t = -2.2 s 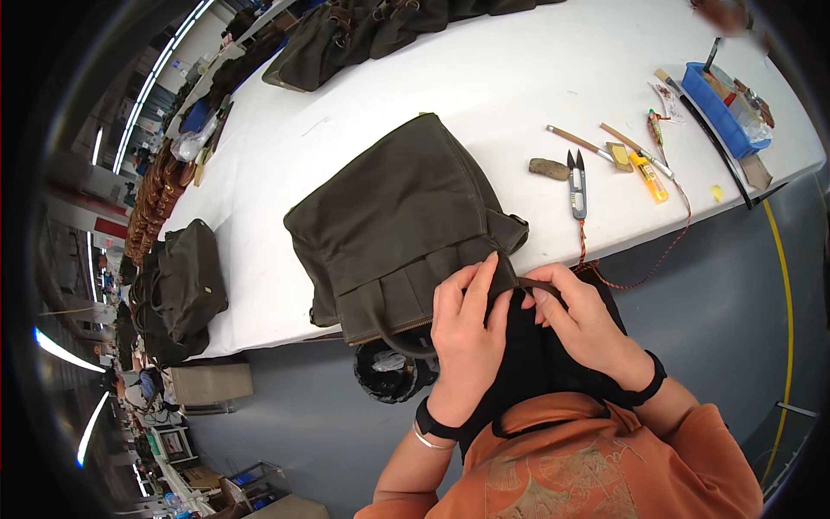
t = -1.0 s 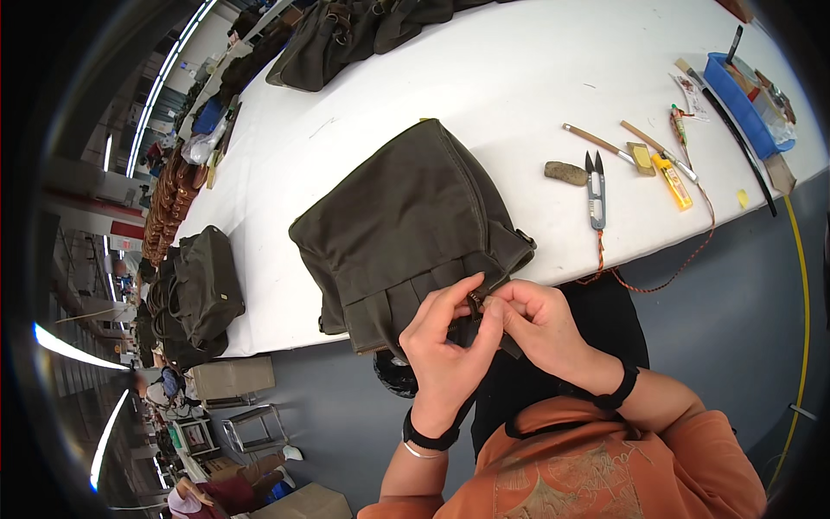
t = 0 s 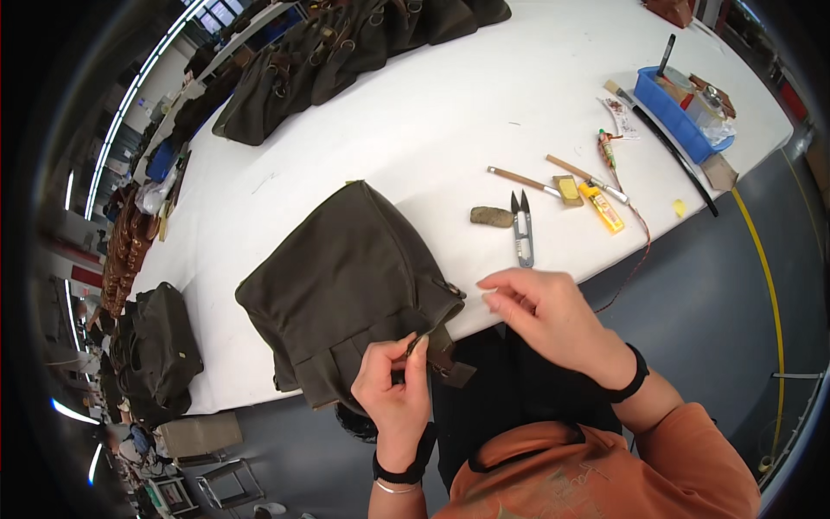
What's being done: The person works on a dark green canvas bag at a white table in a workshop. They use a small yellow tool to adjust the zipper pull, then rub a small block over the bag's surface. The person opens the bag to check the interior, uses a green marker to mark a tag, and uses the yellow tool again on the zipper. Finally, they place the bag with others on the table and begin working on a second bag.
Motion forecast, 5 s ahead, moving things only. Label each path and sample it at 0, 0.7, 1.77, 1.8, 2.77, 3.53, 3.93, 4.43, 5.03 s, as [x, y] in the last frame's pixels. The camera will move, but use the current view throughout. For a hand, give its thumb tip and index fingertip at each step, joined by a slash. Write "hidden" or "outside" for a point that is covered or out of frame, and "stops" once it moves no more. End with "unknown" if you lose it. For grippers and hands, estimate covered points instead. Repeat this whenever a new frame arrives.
green-capped awl with braided orange cord: [608, 154] [608, 154] [491, 307] [489, 306] [479, 337] [483, 307] [486, 307] [483, 290] [489, 298]
left hand: [420, 341]/[410, 344] [426, 340]/[414, 346] [435, 338]/[426, 338] [435, 338]/[427, 338] [439, 342]/[428, 344] [441, 343]/[430, 343] stops
right hand: [494, 297]/[491, 284] [628, 166]/[625, 152] [472, 321]/[476, 306] [467, 323]/[472, 309] [448, 343]/[452, 332] [446, 326]/[455, 317] [446, 328]/[454, 322] [455, 313]/[463, 304] [452, 320]/[454, 311]

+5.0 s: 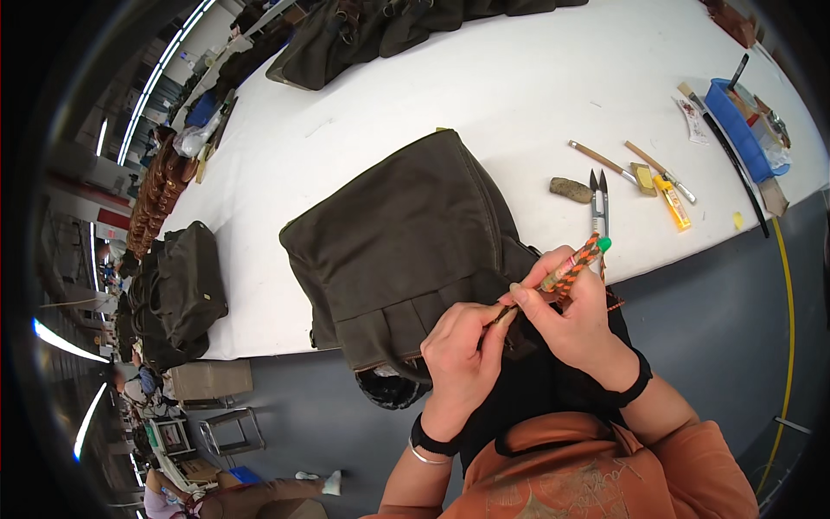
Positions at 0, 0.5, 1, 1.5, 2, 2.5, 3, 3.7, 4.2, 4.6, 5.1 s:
green-capped awl with braided orange cord: [572, 269] [566, 312] [576, 326] [607, 288] [482, 216] [475, 225] [521, 229] [522, 276] [446, 264] [475, 262] [536, 299]
left hand: [505, 312]/[497, 311] [484, 306]/[492, 298] [491, 336]/[498, 306] [492, 318]/[491, 301] [488, 311]/[484, 300] [489, 313]/[490, 294] [485, 316]/[486, 308] [502, 323]/[495, 306] [477, 318]/[468, 311] [481, 313]/[478, 300] [480, 319]/[479, 314]
right hand: [521, 289]/[524, 280] [541, 328]/[532, 324] [542, 347]/[549, 355] [573, 300]/[586, 309] [488, 233]/[512, 231] [481, 242]/[513, 242] [506, 250]/[524, 246] [503, 290]/[523, 299] [466, 275]/[480, 270] [476, 280]/[504, 284] [519, 309]/[526, 320]

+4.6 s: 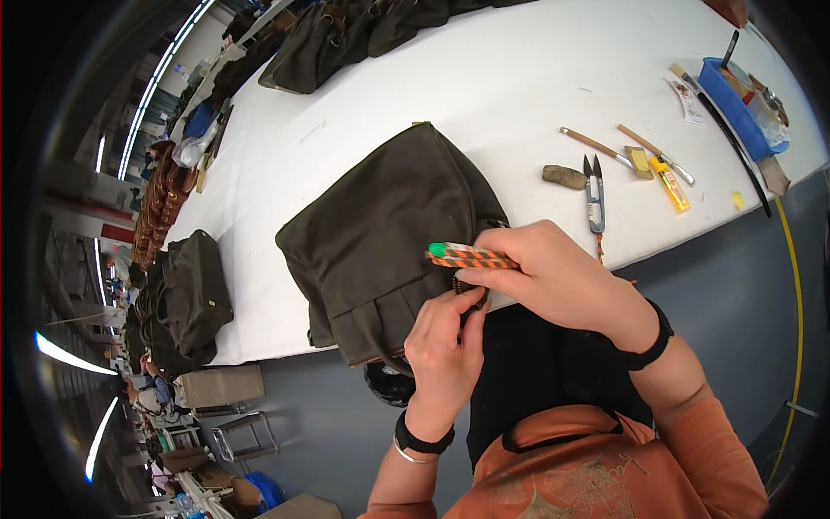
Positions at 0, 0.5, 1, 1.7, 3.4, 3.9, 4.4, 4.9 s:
green-capped awl with braided orange cord: [467, 256] [533, 290] [567, 266] [556, 245] [510, 246] [524, 234] [531, 237] [537, 304]
left hand: [478, 307]/[474, 294] [478, 313]/[476, 307] [482, 312]/[478, 308] [470, 319]/[473, 317] [463, 317]/[459, 320] [466, 315]/[459, 319] [476, 318]/[470, 302] [477, 318]/[487, 297]
right hand: [467, 274]/[498, 277] [516, 301]/[524, 312] [538, 275]/[525, 295] [509, 272]/[515, 283] [486, 273]/[503, 282] [492, 265]/[503, 281] [499, 258]/[512, 275] [523, 308]/[530, 299]

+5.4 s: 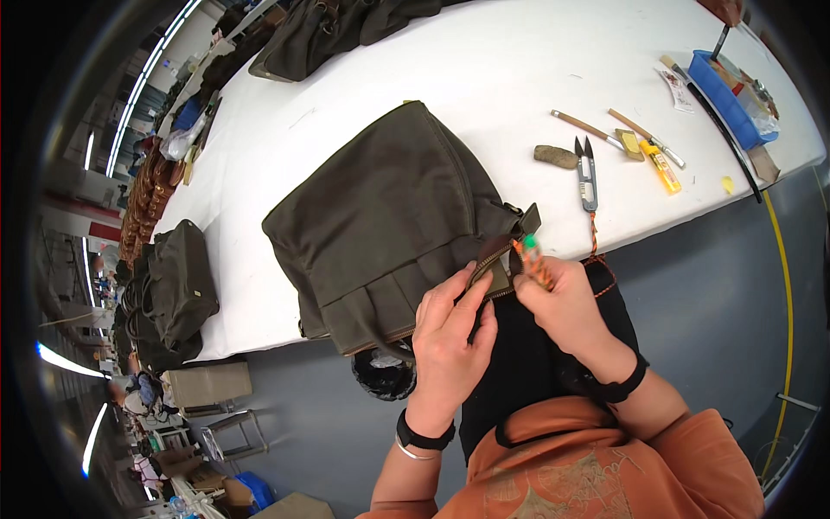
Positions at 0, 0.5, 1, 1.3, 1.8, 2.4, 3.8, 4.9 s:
dark green canvas bag: [386, 228] [380, 223] [378, 227] [383, 227] [234, 231] [327, 244] [364, 249] [361, 249]
green-capped awl with braided orange cord: [534, 263] [548, 267] [538, 267] [535, 262] [612, 234] [585, 153] stops
yellow lighter: [661, 167] [661, 167] [661, 167] [661, 167] [661, 167] [661, 167] [661, 167] [492, 350]
left hand: [485, 304]/[488, 276] [469, 295]/[466, 277] [468, 291]/[464, 274] [474, 285]/[470, 269] [167, 305]/[187, 309] [300, 347]/[265, 353] [409, 328]/[442, 318] [413, 317]/[446, 320]
right hand: [515, 280]/[524, 288] [500, 285]/[516, 300] [493, 283]/[504, 292] [495, 275]/[503, 284] [573, 245]/[576, 252] [583, 179]/[589, 140] [495, 288]/[495, 258] [494, 359]/[485, 348]

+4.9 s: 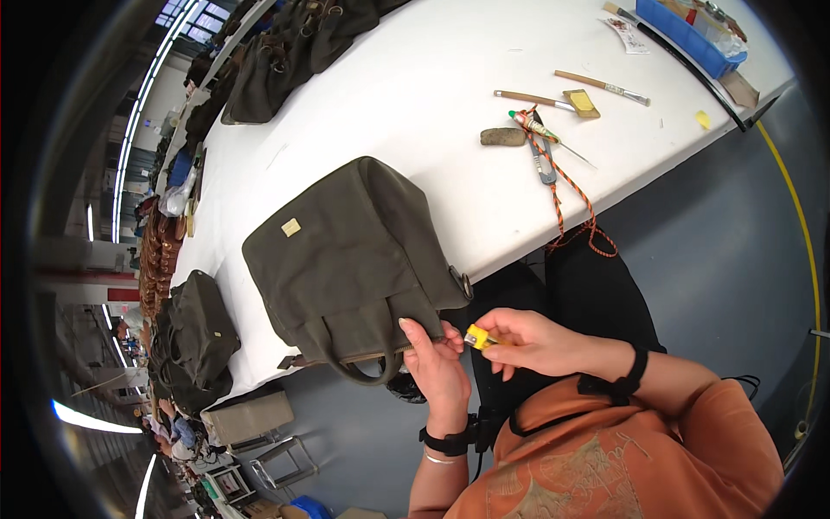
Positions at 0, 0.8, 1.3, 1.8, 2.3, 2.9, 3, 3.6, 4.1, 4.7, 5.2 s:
dark green canvas bag: [350, 266] [353, 272] [354, 271] [348, 263] [352, 258] [355, 259] [354, 258] [345, 264] [291, 259] [330, 221] [320, 230]
yellow lighter: [482, 339] [469, 329] [464, 329] [511, 297] [479, 260] [495, 322] [486, 322] [505, 312] [377, 270] [442, 222] [457, 228]
left hand: [402, 320]/[436, 317] [408, 328]/[446, 330] [405, 328]/[442, 330] [382, 329]/[420, 324] [436, 326]/[462, 318] [428, 319]/[450, 319] [425, 320]/[447, 317] [392, 340]/[426, 351] [251, 338]/[305, 352] [298, 282]/[258, 236] [347, 303]/[332, 283]
right hand: [485, 348]/[477, 338] [449, 302]/[463, 340] [447, 303]/[463, 342] [506, 270]/[503, 307] [457, 293]/[453, 229] [491, 285]/[487, 309] [475, 290]/[474, 326] [464, 325]/[466, 301] [357, 290]/[321, 263] [388, 256]/[401, 253] [408, 259]/[412, 257]

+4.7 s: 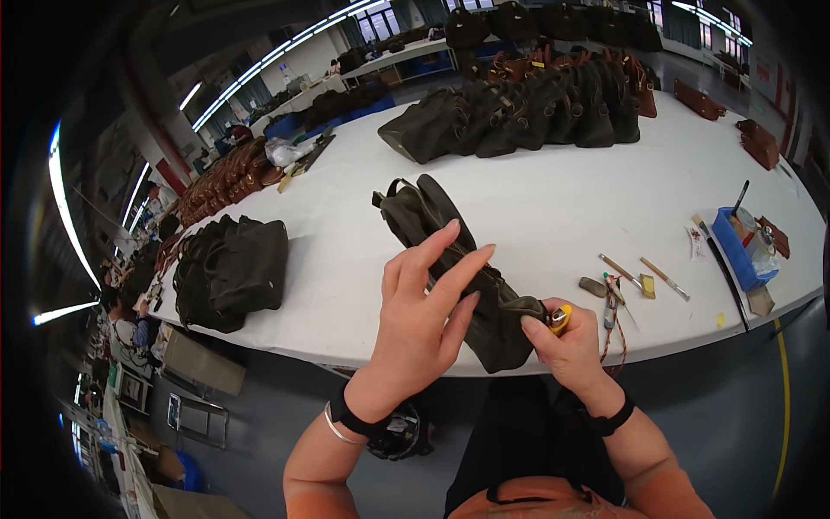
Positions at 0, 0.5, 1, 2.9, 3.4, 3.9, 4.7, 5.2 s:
dark green canvas bag: [467, 275] [458, 274] [459, 282] [457, 277] [448, 295] [442, 308] [470, 291] [466, 281]
yellow lighter: [560, 315] [560, 323] [563, 350] [593, 308] stops
left hand: [466, 299]/[483, 257] [471, 332]/[483, 313] [463, 339]/[482, 334] [471, 356]/[472, 342] [483, 383]/[480, 373] [358, 319]/[356, 319] [436, 368]/[435, 358] [442, 372]/[424, 349]
right hand: [522, 318]/[520, 321] [524, 328]/[519, 328] [529, 361]/[526, 330] [555, 346]/[540, 303] [550, 366]/[517, 341] [551, 362]/[532, 355] [507, 377]/[502, 356] [522, 355]/[515, 337]

